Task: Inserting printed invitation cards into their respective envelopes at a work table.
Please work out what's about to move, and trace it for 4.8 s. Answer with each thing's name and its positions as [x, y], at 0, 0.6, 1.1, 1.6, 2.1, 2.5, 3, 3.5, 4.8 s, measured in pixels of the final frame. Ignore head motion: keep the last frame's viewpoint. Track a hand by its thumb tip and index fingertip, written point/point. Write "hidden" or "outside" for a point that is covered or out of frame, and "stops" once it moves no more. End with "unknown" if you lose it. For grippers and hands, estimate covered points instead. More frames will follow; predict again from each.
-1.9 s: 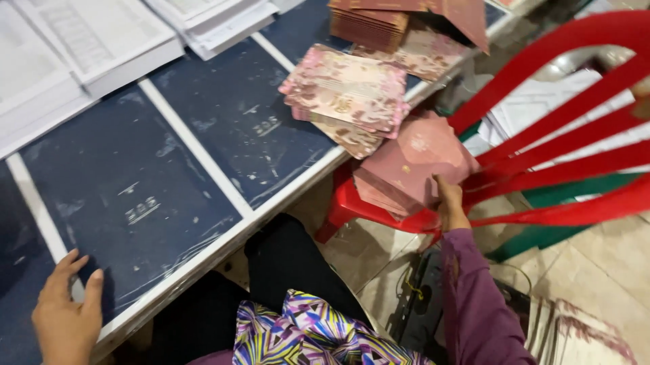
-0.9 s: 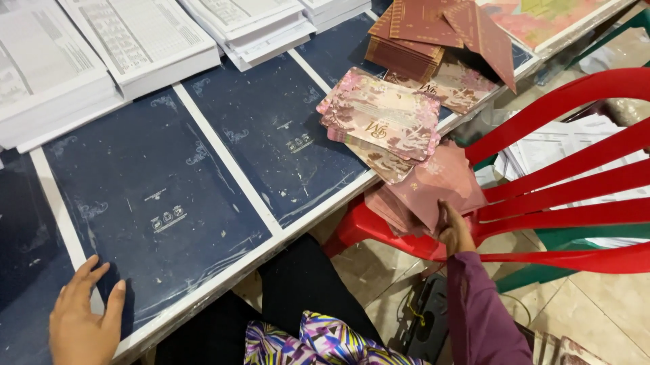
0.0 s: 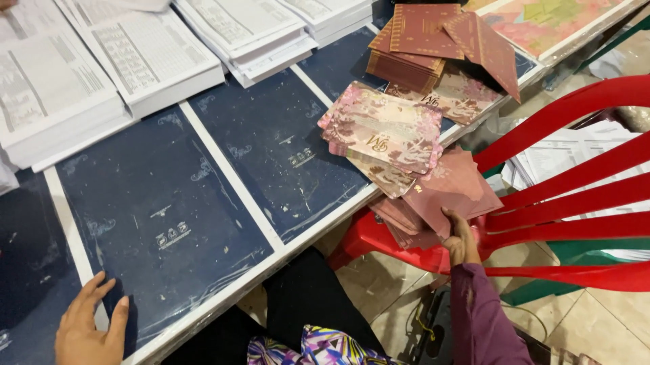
bunch of maroon envelopes: [447, 193] [473, 198] [380, 203] [241, 210] [122, 308] outside outside outside outside
floral invitation card: [383, 127] [383, 127] [383, 127] [383, 127] [383, 127] [383, 127] [383, 127] [383, 127] [383, 99]
left hand: [123, 300]/[113, 281] [128, 299]/[118, 281] [124, 307]/[113, 287] outside/[32, 319] outside/[18, 350] outside outside outside outside
right hand: [441, 207]/[444, 204] [457, 220]/[464, 226] unknown

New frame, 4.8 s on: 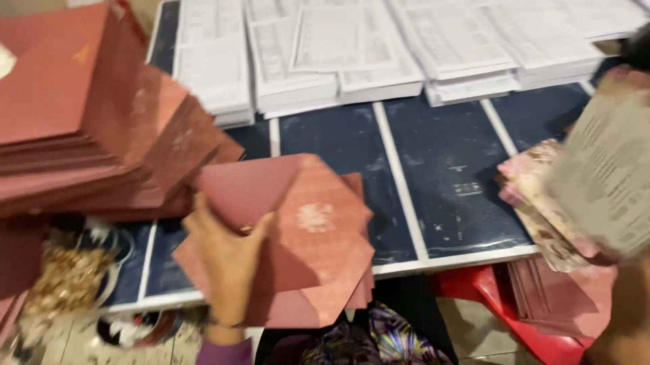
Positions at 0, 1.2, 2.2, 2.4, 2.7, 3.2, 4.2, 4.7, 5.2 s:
maroon envelope: [279, 223] [303, 241] [396, 149] stops
floral invitation card: [607, 162] [377, 239] [414, 145] stops
maroon envelope: hidden [242, 253] [287, 260] [286, 259] [287, 270] [288, 270] [294, 227] [296, 225] [305, 228]
floral invitation card: hidden [536, 198] [578, 198] [575, 196] [576, 195] [571, 199] [384, 227] [374, 222] [361, 228]
left hand: [269, 217]/[200, 193] [335, 231]/[263, 192] [282, 250]/[229, 219] [281, 254]/[225, 223] [281, 256]/[226, 224] [282, 257]/[229, 228] [311, 222]/[235, 192] [317, 226]/[245, 192] [311, 224]/[240, 190]
right hand: [611, 223]/[593, 219] [400, 254]/[415, 216] [499, 178]/[550, 155] [543, 220]/[561, 220] [552, 223]/[563, 225] [574, 206]/[615, 198] [425, 244]/[443, 201] [408, 238]/[429, 197] [383, 242]/[409, 197]

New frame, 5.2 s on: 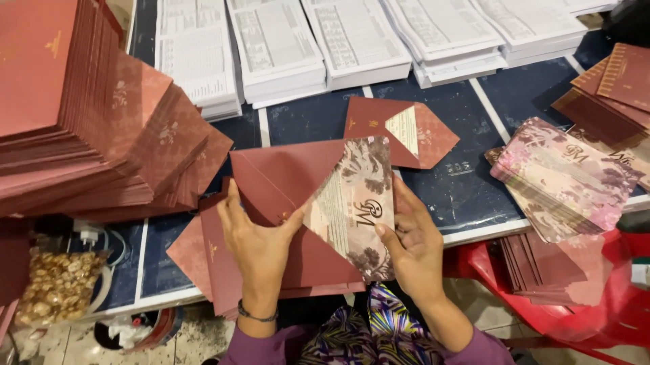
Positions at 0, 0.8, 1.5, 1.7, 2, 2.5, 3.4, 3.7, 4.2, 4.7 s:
maroon envelope: [300, 213] [292, 221] [293, 242] [285, 224] [298, 207] [309, 206] [330, 208] [355, 200] [385, 122] [387, 125]
floral invitation card: [355, 208] [375, 212] [489, 203] [543, 162] [423, 197] [394, 212] [379, 210] [389, 197] [404, 122] [403, 124]
left hand: [305, 210]/[231, 180] [251, 220]/[243, 225] [284, 231]/[232, 212] [275, 220]/[219, 201] [303, 204]/[234, 185] [318, 210]/[249, 176] [344, 214]/[277, 180] [351, 213]/[299, 181] [315, 219]/[296, 193] [316, 222]/[296, 195]
right hand: [378, 222]/[401, 175] [418, 228]/[435, 196] [528, 205]/[526, 206] [589, 205]/[596, 227] [464, 210]/[494, 184] [433, 210]/[448, 176] [402, 205]/[412, 173] [403, 191]/[417, 161] [442, 118]/[455, 94] [626, 207]/[623, 233]

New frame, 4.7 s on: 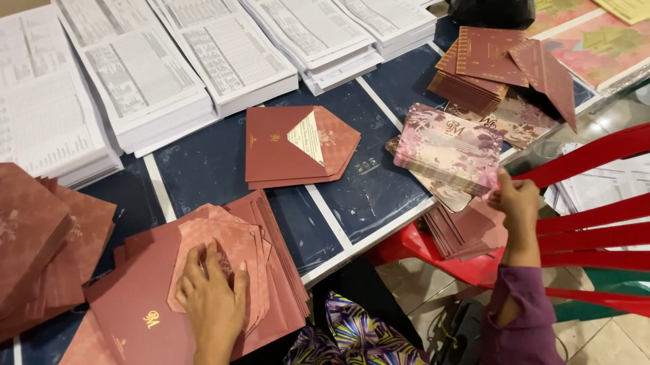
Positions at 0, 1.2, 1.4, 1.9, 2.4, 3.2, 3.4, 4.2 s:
stack of floral invitation cards: [449, 148] [489, 108] [495, 107] [436, 152] [437, 176] stops
maroon envelope: [178, 299] [178, 299] [178, 299] [178, 299] [170, 314] [151, 358] [139, 351] [207, 282]
floral invitation card: hidden hidden hidden hidden [438, 152] [442, 156] [451, 138] [340, 203]
left hand: [241, 267]/[212, 244] [243, 265]/[214, 242] [242, 267]/[214, 244] [238, 265]/[211, 241] [146, 305]/[65, 314] [127, 364]/outside outside [174, 289]/[151, 284]
right hand: [502, 167]/[507, 188] [542, 119]/[555, 115] [546, 65]/[558, 65] [421, 146]/[441, 123] [407, 195]/[434, 178] [452, 175]/[444, 176] [490, 172]/[494, 158] [385, 202]/[385, 188]

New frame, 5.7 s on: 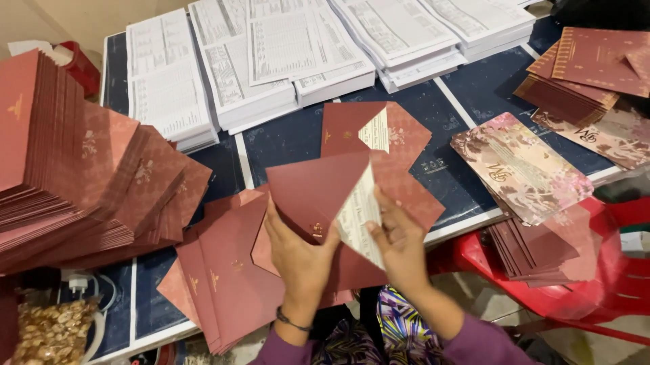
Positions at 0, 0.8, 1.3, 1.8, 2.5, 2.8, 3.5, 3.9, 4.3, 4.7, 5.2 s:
maroon envelope: [330, 221] [370, 133] [370, 133] [370, 133] [370, 133] hidden hidden hidden hidden hidden hidden
floral invitation card: [360, 215] [390, 131] [390, 131] [390, 131] [390, 131] hidden hidden hidden hidden hidden hidden
maroon envelope: [249, 259] [250, 255] [247, 268] [292, 230] [327, 227] [342, 174] [352, 134] stops
floral invitation card: [523, 164] [523, 164] [517, 160] [436, 165] [364, 217] [366, 167] [378, 132] stops
maroon envelope: hidden hidden hidden [208, 260] [208, 260] [208, 260] [238, 265] [258, 249] [266, 231] [282, 229] [301, 232]
floral invitation card: hidden hidden hidden hidden [494, 170] [494, 170] [517, 161] [493, 147] [375, 217] [363, 219] [347, 217]
left hand: [332, 226]/[263, 200] [246, 250]/[185, 254] [239, 268]/[176, 262] [289, 227]/[228, 207] [335, 224]/[270, 199] [276, 228]/[234, 214] [227, 260]/[171, 258] [259, 244]/[196, 229] [291, 224]/[220, 205] [318, 224]/[249, 203] [322, 236]/[268, 212]
right hand: [367, 224]/[376, 189] [461, 163]/[498, 145] [494, 193]/[511, 191] [493, 197]/[508, 172] [386, 234]/[392, 200] [385, 177]/[398, 145] [484, 191]/[502, 178] [541, 173]/[550, 186] [421, 220]/[430, 188] [415, 220]/[423, 204] [377, 217]/[389, 193]

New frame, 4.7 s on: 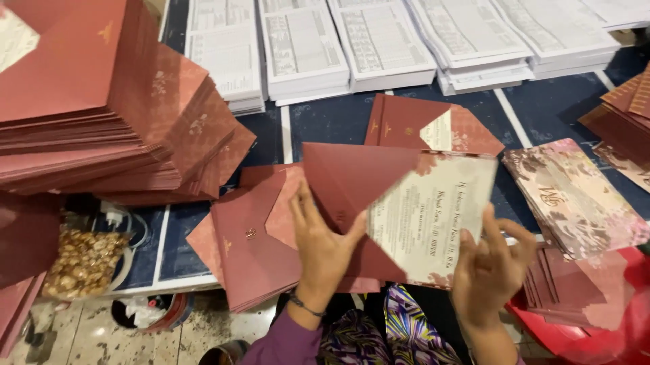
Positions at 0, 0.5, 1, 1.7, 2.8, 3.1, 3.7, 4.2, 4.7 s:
maroon envelope: [357, 208] [377, 216] [430, 140] [423, 131] [423, 131] [423, 131] hidden hidden hidden
floral invitation card: [432, 216] [408, 212] [436, 144] [435, 139] [435, 139] [435, 139] hidden hidden hidden
maroon envelope: [269, 228] [269, 228] [278, 226] [295, 239] [333, 212] [360, 218] [419, 136] stops
floral invitation card: [575, 193] [575, 193] [575, 193] [577, 187] [411, 216] [388, 217] [430, 138] [438, 127] [438, 130]
maroon envelope: hidden hidden hidden hidden [276, 222] [276, 222] [276, 222] [276, 222] [295, 217]
left hand: [366, 212]/[301, 177] [366, 225]/[315, 189] [267, 227]/[216, 212] [278, 226]/[225, 203] [341, 206]/[280, 172] [365, 217]/[303, 185] [330, 230]/[304, 206] [293, 222]/[277, 220] [279, 224]/[220, 206]
right hand: [469, 230]/[488, 215] [424, 218]/[442, 197] [471, 159]/[497, 141] [557, 213]/[572, 225] [453, 248]/[465, 220] [402, 245]/[408, 218] [416, 169]/[436, 142] [430, 179]/[438, 153] [574, 185]/[611, 183]

